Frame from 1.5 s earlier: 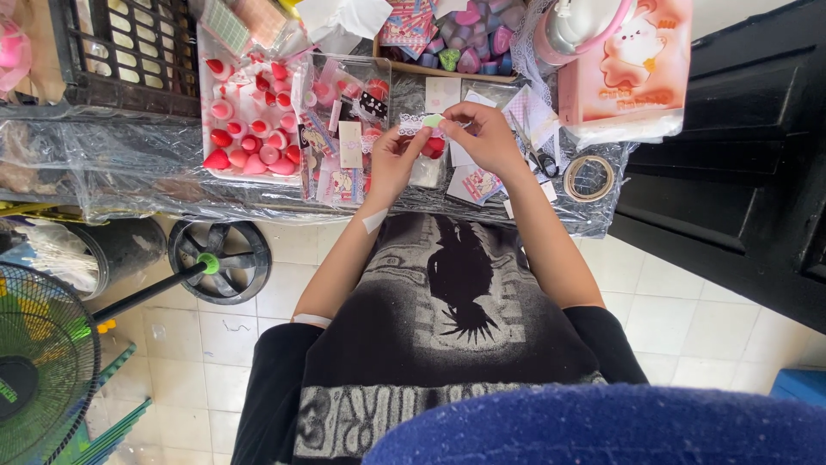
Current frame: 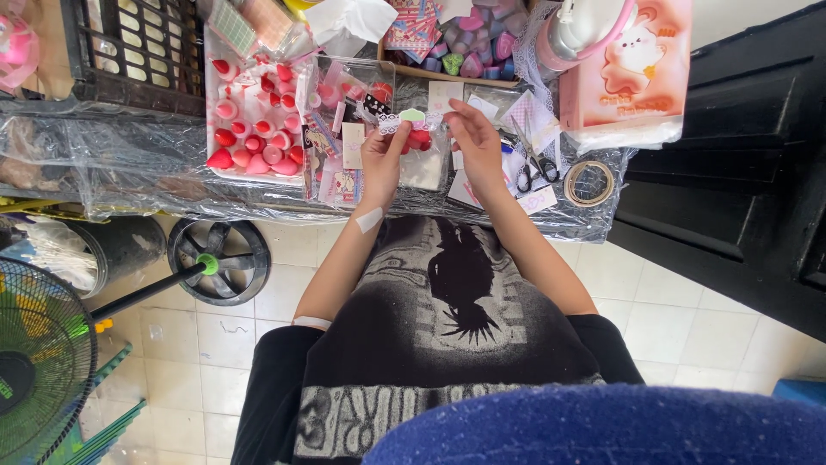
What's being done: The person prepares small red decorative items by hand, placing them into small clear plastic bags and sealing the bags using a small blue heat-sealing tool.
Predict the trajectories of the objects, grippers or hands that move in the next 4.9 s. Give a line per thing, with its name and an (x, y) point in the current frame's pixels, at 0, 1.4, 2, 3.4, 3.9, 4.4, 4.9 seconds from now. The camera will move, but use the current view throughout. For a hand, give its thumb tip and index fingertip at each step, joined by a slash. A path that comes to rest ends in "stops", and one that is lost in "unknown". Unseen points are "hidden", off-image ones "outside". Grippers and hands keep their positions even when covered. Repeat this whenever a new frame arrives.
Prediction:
small clear bag of red items with lace trim: (414, 133) (421, 154) (430, 158) (430, 126) (441, 115) (436, 108) (435, 109)
round green and pink tag: (412, 118) hidden hidden (439, 111) (443, 90) (437, 83) (433, 81)
left hand: (407, 125)/(415, 128) (437, 157)/(431, 143) (445, 157)/(438, 147) (418, 110)/(416, 107) (432, 99)/(435, 97) (429, 87)/(430, 79) (426, 86)/(428, 79)
right hand: (453, 122)/(447, 113) (431, 148)/(434, 139) (434, 148)/(432, 139) (448, 111)/(453, 104) (451, 97)/(455, 87) (449, 115)/(448, 99) (451, 108)/(456, 94)

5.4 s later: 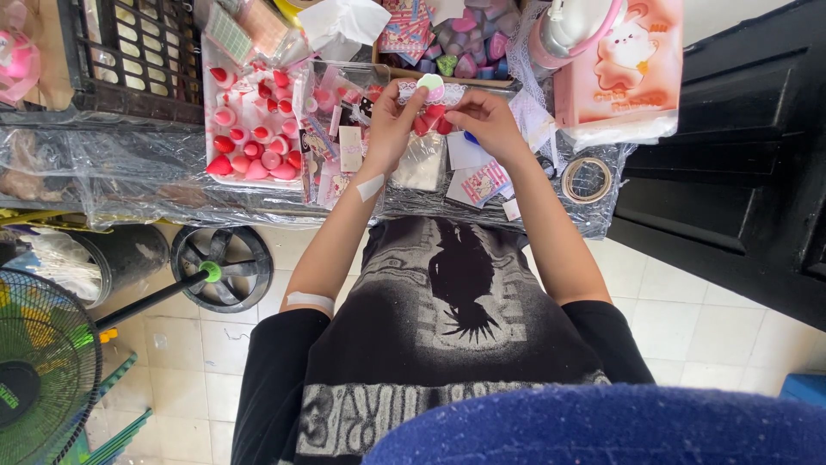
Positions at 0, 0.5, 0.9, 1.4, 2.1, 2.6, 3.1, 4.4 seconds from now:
small clear bag of red items with lace trim: (432, 112) (432, 111) (437, 122) (441, 118) (440, 121) (426, 178) stops
round green and pink tag: (430, 88) (431, 86) (448, 97) (449, 96) (468, 88) hidden hidden hidden
left hand: (422, 90)/(422, 84) (423, 90)/(422, 88) (437, 105)/(435, 93) (427, 102)/(423, 83) (421, 105)/(426, 92) (418, 160)/(419, 156) (417, 172)/(419, 162) (416, 163)/(420, 160)
right hand: (451, 117)/(454, 109) (453, 128)/(454, 119) (457, 106)/(459, 96) (456, 101)/(460, 87) (472, 92)/(475, 86) (457, 161)/(453, 148) (425, 169)/(429, 156) (422, 163)/(425, 159)

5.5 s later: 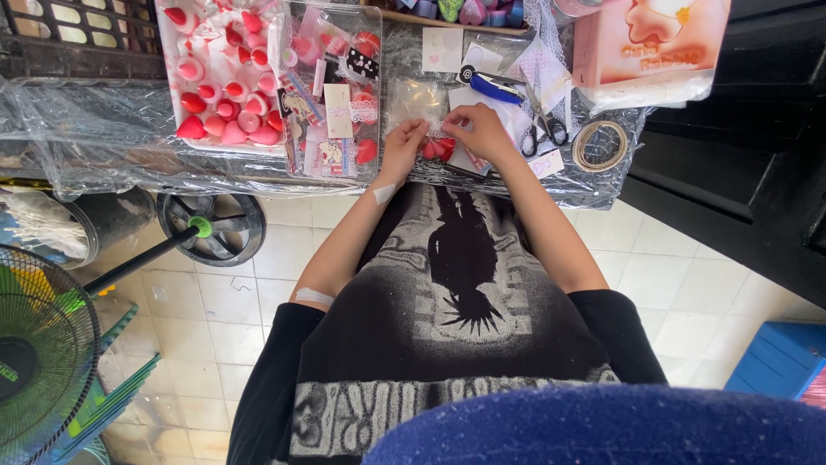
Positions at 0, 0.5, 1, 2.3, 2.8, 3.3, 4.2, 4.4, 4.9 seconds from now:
small clear bag of red items with lace trim: (438, 143) (442, 141) (447, 139) (446, 133) (444, 130) (440, 128) stops
round green and pink tag: hidden hidden hidden (451, 112) (449, 108) (444, 108) hidden hidden (477, 103)
right hand: (444, 130)/(448, 121) (454, 118)/(453, 113) (471, 127)/(474, 124) (455, 111)/(467, 109) (450, 109)/(462, 105) (447, 113)/(456, 101) (493, 102)/(489, 102) (486, 113)/(488, 109) (475, 110)/(471, 90)

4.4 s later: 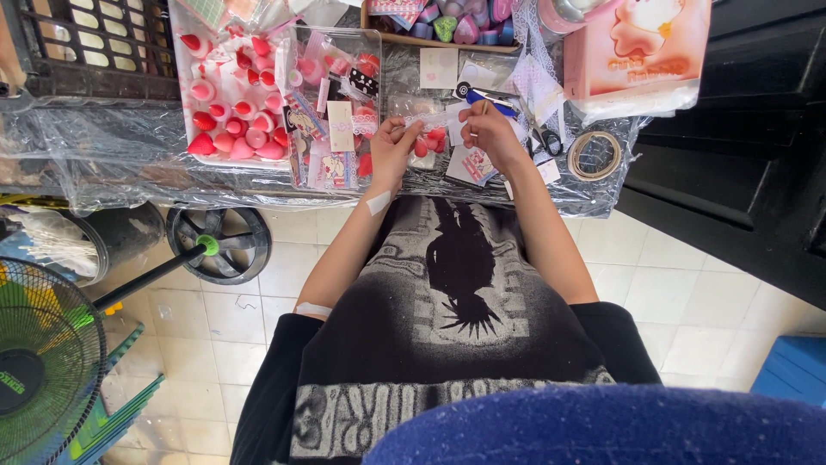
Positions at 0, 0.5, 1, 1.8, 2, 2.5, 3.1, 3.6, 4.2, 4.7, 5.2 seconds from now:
round green and pink tag: hidden (467, 111) (449, 102) (439, 114) (438, 113) (438, 116) (431, 117) (432, 116) (437, 113) stops
small blue stapler-like sealing tool: (490, 103) (490, 103) (490, 103) (490, 103) (490, 103) (491, 102) (491, 101) (497, 82) (457, 92) stops
right hand: (476, 120)/(477, 117) (464, 117)/(461, 99) (456, 108)/(459, 105) (445, 119)/(452, 108) (444, 119)/(452, 111) (447, 119)/(454, 112) (490, 121)/(503, 92) (489, 86)/(491, 72) (442, 120)/(455, 92) stops

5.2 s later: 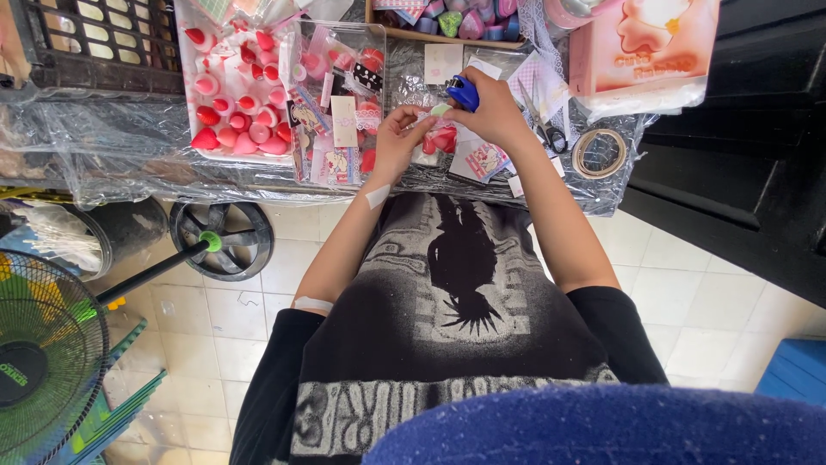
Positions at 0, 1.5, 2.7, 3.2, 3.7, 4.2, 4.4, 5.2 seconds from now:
small clear bag of red items with lace trim: (439, 133) (435, 111) (427, 106) (432, 118) (433, 127) (429, 127) (429, 128) (436, 127)
round green and pink tag: (440, 110) (436, 96) (447, 90) hidden hidden hidden hidden hidden
small blue stapler-like sealing tool: (463, 93) (465, 78) (494, 63) (486, 85) (485, 91) (482, 85) (483, 85) (486, 77)
left hand: (429, 121)/(424, 113) (427, 106)/(417, 104) (435, 101)/(425, 101) (444, 119)/(434, 113) (451, 125)/(439, 121) stops
right hand: (445, 116)/(458, 87) (441, 105)/(456, 73) (501, 39)/(491, 34) (499, 72)/(486, 58) (500, 81)/(485, 67) (494, 74)/(479, 65) (491, 70)/(476, 62) (485, 59)/(473, 58)

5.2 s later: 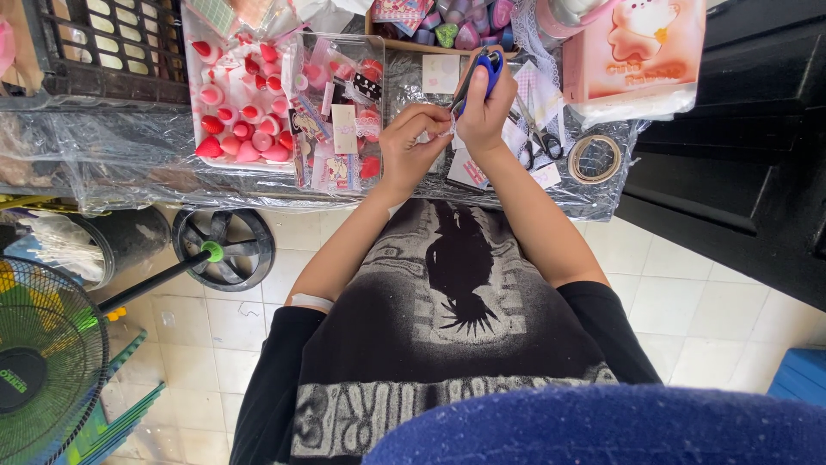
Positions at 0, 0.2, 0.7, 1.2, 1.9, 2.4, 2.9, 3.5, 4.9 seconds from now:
small clear bag of red items with lace trim: (432, 133) (432, 133) (435, 118) (439, 128) (421, 122) (295, 119) (321, 111) (430, 141) (386, 140)
round green and pink tag: hidden hidden (435, 98) (439, 106) (418, 98) (289, 96) (318, 91) hidden hidden
small blue stapler-like sealing tool: (479, 81) (475, 75) (483, 116) hidden hidden (513, 130) stops
left hand: (451, 132)/(438, 130) (448, 131)/(439, 129) (425, 114)/(412, 112) (421, 115)/(415, 112) (417, 127)/(422, 126) (300, 130)/(270, 115) (321, 129)/(321, 121) (406, 138)/(407, 119) (366, 143)/(358, 136)
right hand: (480, 66)/(468, 65) (476, 62)/(466, 69) (468, 123)/(494, 113) (450, 114)/(451, 104) (436, 98)/(432, 101) (383, 133)/(380, 120) (421, 131)/(422, 121) (443, 146)/(437, 129) (501, 142)/(500, 135)

